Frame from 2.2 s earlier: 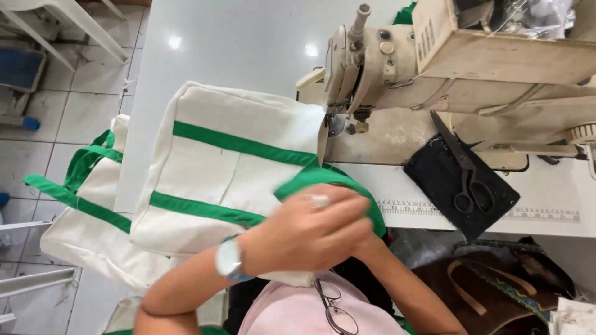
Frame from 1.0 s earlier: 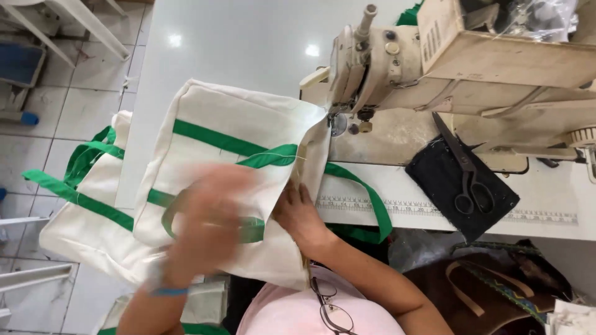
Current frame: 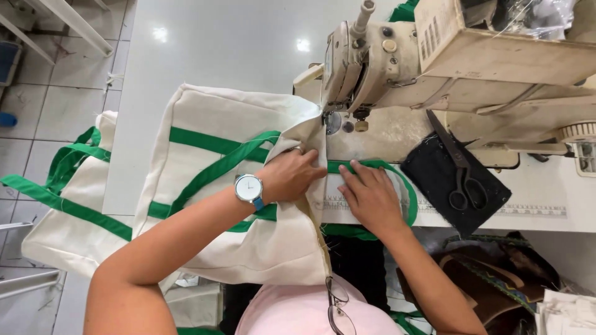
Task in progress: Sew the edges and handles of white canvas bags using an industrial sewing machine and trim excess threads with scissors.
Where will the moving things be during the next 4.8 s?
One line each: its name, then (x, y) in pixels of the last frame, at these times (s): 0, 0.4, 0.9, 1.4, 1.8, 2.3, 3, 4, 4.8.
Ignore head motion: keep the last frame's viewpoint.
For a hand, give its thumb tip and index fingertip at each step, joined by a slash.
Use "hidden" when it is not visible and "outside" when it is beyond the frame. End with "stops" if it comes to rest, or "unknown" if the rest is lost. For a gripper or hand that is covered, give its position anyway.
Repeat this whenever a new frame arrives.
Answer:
white canvas bag with green handles: (233, 181) (232, 180) (232, 177) (243, 163) (246, 155) (236, 167) (238, 164) (235, 163) (232, 160)
large black scissors: (460, 167) (460, 167) (460, 167) (460, 167) (460, 167) (460, 167) (460, 167) (461, 173) (383, 225)
left hand: (309, 184)/(318, 175) (316, 174)/(326, 150) (310, 182)/(318, 160) (305, 151)/(314, 127) (313, 143)/(308, 147) (271, 289)/(238, 283) (307, 181)/(311, 163) (304, 166)/(300, 166) (294, 156)/(281, 122)
right hand: (340, 186)/(339, 169) (320, 197)/(321, 176) (326, 192)/(324, 176) (330, 160)/(325, 144) (333, 157)/(326, 137) (326, 223)/(326, 193) (312, 220)/(313, 220) (455, 210)/(469, 194) (399, 257)/(396, 258)

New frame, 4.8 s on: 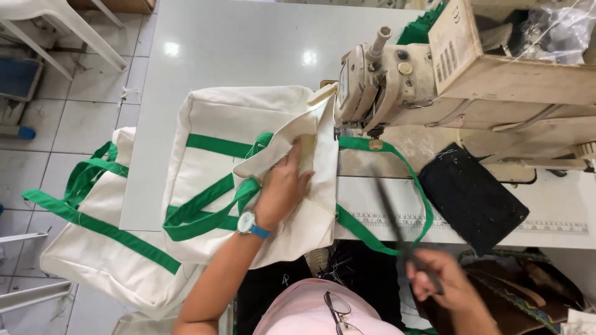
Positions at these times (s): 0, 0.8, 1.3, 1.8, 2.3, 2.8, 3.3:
white canvas bag with green handles: (250, 175) (256, 173) (257, 170) (258, 171) (260, 172) (263, 175) (256, 170)
large black scissors: (400, 240) (344, 206) (339, 191) (349, 213) (353, 209) (358, 212) (373, 242)
left hand: (310, 171)/(298, 137) (305, 142)/(300, 143) (307, 142)/(307, 142) (305, 145)/(304, 147) (303, 146)/(305, 152) (291, 166)/(288, 176) (312, 194)/(314, 186)
right hand: (418, 275)/(415, 275) (366, 222)/(358, 238) (350, 202)/(349, 216) (379, 230)/(368, 248) (376, 228)/(369, 243) (387, 237)/(374, 254) (404, 271)/(392, 284)

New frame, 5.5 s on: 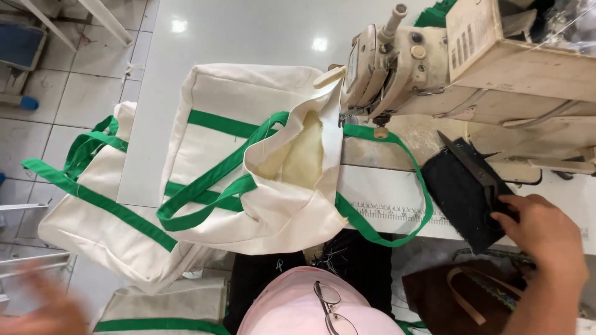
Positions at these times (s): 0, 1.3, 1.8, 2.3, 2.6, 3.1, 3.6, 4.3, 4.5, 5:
white canvas bag with green handles: (253, 158) (253, 152) (253, 149) (256, 111) (263, 91) (269, 87) (261, 120) stops
left hand: (28, 261)/(3, 293) (331, 217)/(346, 191) (322, 214)/(333, 190) (324, 174)/(333, 156) (331, 149)/(335, 130) (268, 132)/(279, 116) (288, 226)/(289, 228) (333, 175)/(318, 126) (316, 184)/(306, 151) (327, 199)/(328, 175)
right hand: (495, 214)/(504, 200) (331, 213)/(339, 217) (336, 204)/(340, 210) (339, 166)/(341, 170) (340, 144)/(346, 149) (349, 141)/(343, 145) (341, 150)/(341, 142) (335, 210)/(329, 206) stops

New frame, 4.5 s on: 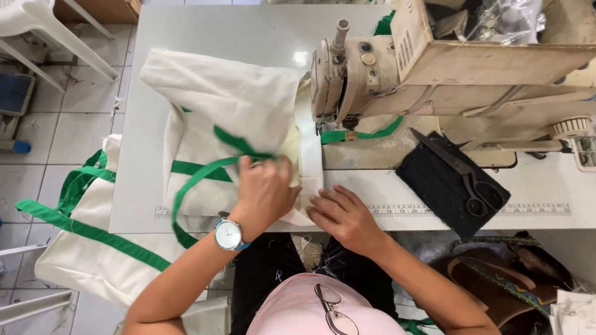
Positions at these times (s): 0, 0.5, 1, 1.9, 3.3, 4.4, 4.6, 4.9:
white canvas bag with green handles: (240, 140) (238, 135) (234, 118) (232, 81) (210, 150) (212, 109) (210, 115) (225, 148)
left hand: (299, 190)/(285, 159) (311, 203)/(310, 180) (307, 179)/(304, 163) (242, 86)/(244, 85) (323, 213)/(320, 177) (308, 158)/(308, 136) (287, 207)/(295, 179) (320, 218)/(316, 209)
right hand: (312, 213)/(310, 210) (314, 213)/(308, 210) (314, 189)/(309, 187) (325, 146)/(318, 147) (319, 205)/(315, 200) (315, 160)/(313, 149) (313, 162)/(312, 150) (347, 171)/(329, 157)

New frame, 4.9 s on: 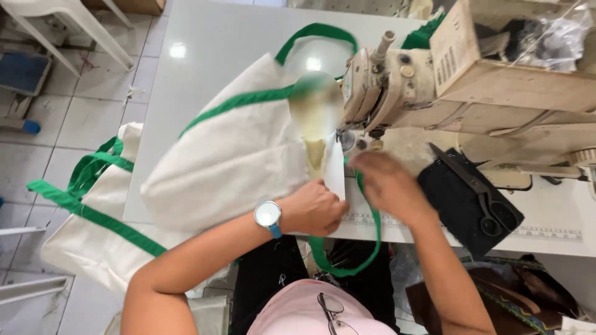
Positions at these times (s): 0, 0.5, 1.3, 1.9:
white canvas bag with green handles: (247, 147) (243, 145) (244, 124) (243, 127)
left hand: (335, 224)/(331, 215) (337, 201)/(339, 170) (336, 165)/(341, 148) (337, 170)/(338, 156)
right hand: (366, 180)/(349, 165) (331, 203)/(330, 202) (416, 163)/(415, 157) (510, 177)/(512, 171)

